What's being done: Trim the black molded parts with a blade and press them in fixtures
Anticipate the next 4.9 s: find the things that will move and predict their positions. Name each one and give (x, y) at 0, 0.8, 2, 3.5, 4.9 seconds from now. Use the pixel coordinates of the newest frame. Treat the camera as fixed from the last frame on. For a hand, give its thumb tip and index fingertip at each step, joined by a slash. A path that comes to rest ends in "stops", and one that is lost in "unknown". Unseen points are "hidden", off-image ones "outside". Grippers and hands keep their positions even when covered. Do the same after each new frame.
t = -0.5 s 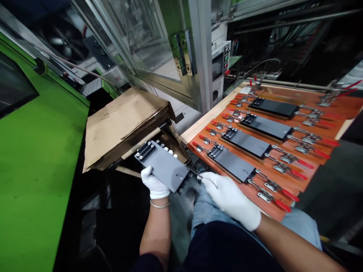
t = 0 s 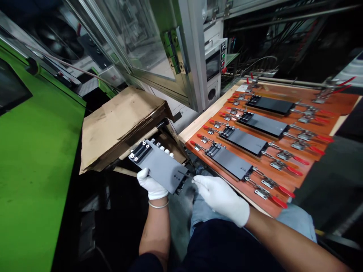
thin metal trimming blade: (191, 178) (193, 184) (196, 173) (188, 181) (186, 186)
left hand: (147, 168)/(154, 147) (149, 166)/(156, 149) (153, 165)/(160, 146) stops
right hand: (196, 183)/(195, 191) (201, 186)/(197, 189) (201, 179)/(195, 185) (196, 187)/(189, 186) (191, 189)/(190, 199)

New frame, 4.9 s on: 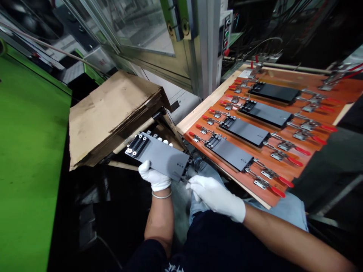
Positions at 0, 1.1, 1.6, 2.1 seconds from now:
black rectangular molded part: (159, 156) (145, 176) (157, 168) (170, 160)
thin metal trimming blade: (186, 181) hidden (201, 119) hidden
left hand: (149, 159)/(154, 140) (125, 179)/(133, 163) unknown

